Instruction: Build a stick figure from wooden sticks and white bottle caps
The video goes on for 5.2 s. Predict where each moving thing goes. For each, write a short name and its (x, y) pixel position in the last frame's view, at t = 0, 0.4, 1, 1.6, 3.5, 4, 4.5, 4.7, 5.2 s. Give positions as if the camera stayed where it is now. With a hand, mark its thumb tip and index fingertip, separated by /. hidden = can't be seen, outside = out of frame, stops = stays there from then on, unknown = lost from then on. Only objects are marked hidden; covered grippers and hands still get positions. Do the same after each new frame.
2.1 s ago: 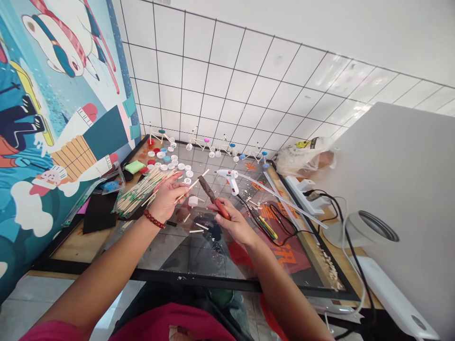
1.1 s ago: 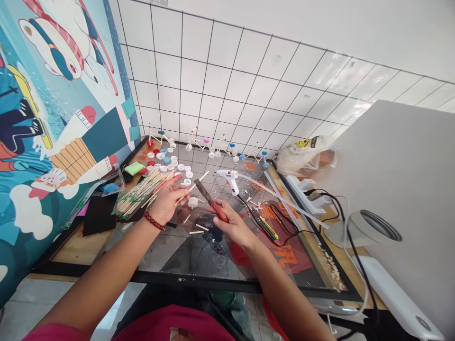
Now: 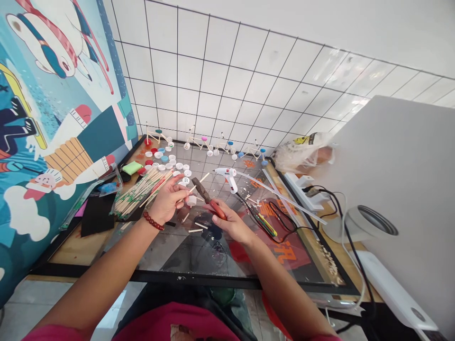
red-handled pliers: (210, 201) (209, 201) (207, 203) (208, 205) (196, 201) (195, 202) (195, 199) (195, 200) (203, 189)
long wooden stick: (186, 194) (185, 197) (183, 199) (160, 208) stops
short wooden stick piece: hidden hidden hidden (206, 187) (196, 182) (194, 183) (194, 181) (194, 182) (198, 169)
left hand: (192, 192)/(186, 176) (195, 195)/(184, 174) (193, 196)/(180, 166) (197, 201)/(189, 174) (187, 193)/(176, 167) (186, 193)/(176, 169) (185, 192)/(176, 167) (184, 194)/(176, 168) (186, 189)/(174, 165)
right hand: (211, 217)/(202, 207) (209, 217)/(201, 206) (207, 219)/(206, 203) (210, 221)/(210, 213) (198, 217)/(203, 207) (199, 217)/(201, 210) (200, 214)/(202, 206) (195, 215)/(199, 209) (204, 204)/(207, 199)

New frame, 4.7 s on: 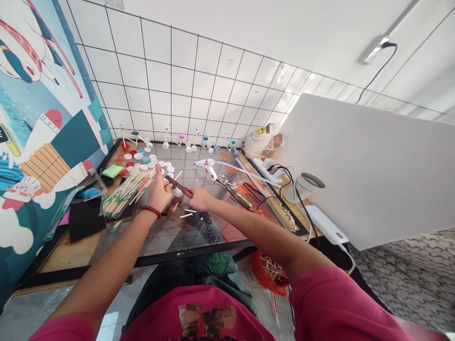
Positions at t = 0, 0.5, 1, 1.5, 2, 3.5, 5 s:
red-handled pliers: (182, 188) (188, 178) (204, 188) (210, 199) (210, 202) (208, 206) (208, 206)
short wooden stick piece: hidden hidden (162, 172) (166, 174) (163, 182) (160, 177) (178, 184)
short wooden stick piece: (178, 175) (180, 164) hidden hidden hidden hidden (181, 178)
left hand: (171, 188)/(160, 165) (172, 182)/(157, 162) (165, 174)/(148, 159) (171, 177)/(153, 160) (169, 174)/(156, 165) (162, 169)/(153, 165) (183, 181)/(173, 170)
right hand: (184, 204)/(187, 199) (190, 193)/(192, 190) (207, 199)/(213, 193) (209, 209)/(219, 201) (210, 209)/(218, 206) (179, 141)/(183, 143) (179, 176)/(182, 178)

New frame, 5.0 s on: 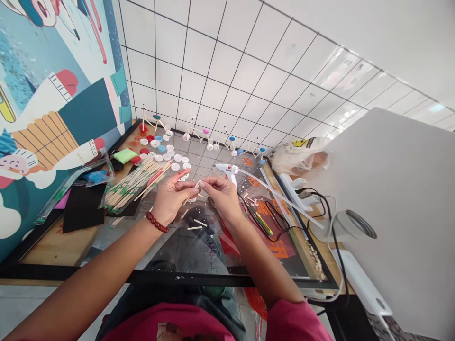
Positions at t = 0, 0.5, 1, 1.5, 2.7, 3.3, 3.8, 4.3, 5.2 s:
red-handled pliers: (222, 227) (222, 227) (222, 227) (222, 227) hidden (223, 219) (226, 219) (224, 215) (223, 214)
short wooden stick piece: (193, 190) (195, 191) (194, 182) (199, 195) (200, 184) (203, 185) (205, 192) (203, 198) (205, 200)
short wooden stick piece: (199, 185) (204, 184) (194, 173) (204, 187) (203, 179) (206, 181) (208, 188) (205, 196) (210, 196)
left hand: (201, 189)/(191, 171) (202, 189)/(188, 169) (200, 186)/(187, 168) (205, 197)/(192, 169) (204, 191)/(187, 176) (204, 192)/(187, 171) (206, 198)/(191, 178) (204, 202)/(191, 183) (207, 205)/(193, 176)
right hand: (198, 183)/(200, 184) (209, 177)/(207, 182) (199, 205)/(193, 204) (200, 188)/(200, 194) (193, 199)/(205, 175) (228, 231)/(233, 230) (237, 230)/(228, 226) (227, 228)/(223, 224) (224, 226)/(227, 216)

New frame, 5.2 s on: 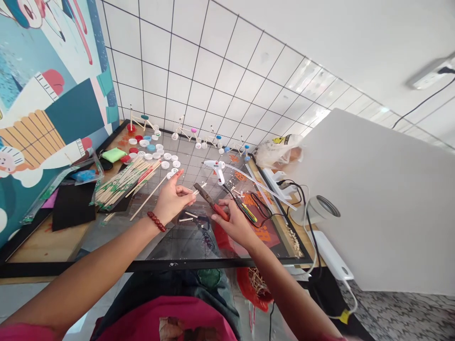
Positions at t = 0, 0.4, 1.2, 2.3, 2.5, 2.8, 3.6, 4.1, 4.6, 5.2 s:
right hand: (213, 215)/(216, 206) (212, 213)/(214, 215) (210, 216)/(206, 201) (211, 217)/(206, 200) (212, 215)/(206, 199) (210, 217)/(203, 199) (208, 215)/(212, 219) (211, 217)/(209, 215) (209, 217)/(208, 215) (202, 212)/(210, 217)

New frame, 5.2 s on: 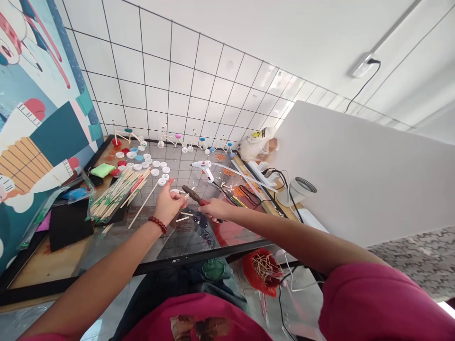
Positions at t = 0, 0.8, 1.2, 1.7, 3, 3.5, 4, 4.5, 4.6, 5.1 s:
red-handled pliers: (198, 199) (194, 194) (198, 191) (214, 206) (207, 202) (212, 210) (226, 214) stops
short wooden stick piece: hidden (181, 194) (173, 184) (176, 183) (183, 187) (183, 188) (186, 188) (188, 188) (188, 188) (192, 193)
short wooden stick piece: hidden hidden (175, 183) (178, 182) (184, 186) (184, 187) (187, 187) (189, 187) (189, 187) (193, 193)
left hand: (189, 199)/(173, 180) (185, 197)/(170, 179) (177, 185)/(157, 171) (180, 186)/(168, 177) (187, 188)/(172, 176) (186, 189)/(173, 180) (188, 190)/(176, 182) (191, 189)/(175, 177) (191, 189)/(173, 176) (195, 195)/(179, 174)
right hand: (196, 211)/(205, 214) (201, 206)/(201, 206) (201, 200)/(205, 196) (213, 215)/(222, 210) (199, 207)/(205, 192) (212, 218)/(212, 204) (180, 201)/(184, 182) (182, 200)/(186, 180) (180, 203)/(187, 179) (192, 190)/(191, 195)

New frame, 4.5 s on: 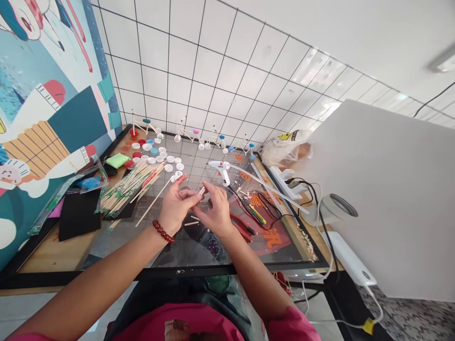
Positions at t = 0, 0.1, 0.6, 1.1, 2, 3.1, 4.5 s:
red-handled pliers: (240, 226) (240, 226) (240, 226) (228, 219) (230, 206) (221, 202) (215, 183)
right hand: (193, 203)/(201, 182) (191, 207)/(202, 181) (206, 195)/(203, 199) (232, 230)/(240, 225) (239, 220)/(235, 218) (220, 213)/(223, 217) (207, 196)/(207, 200)

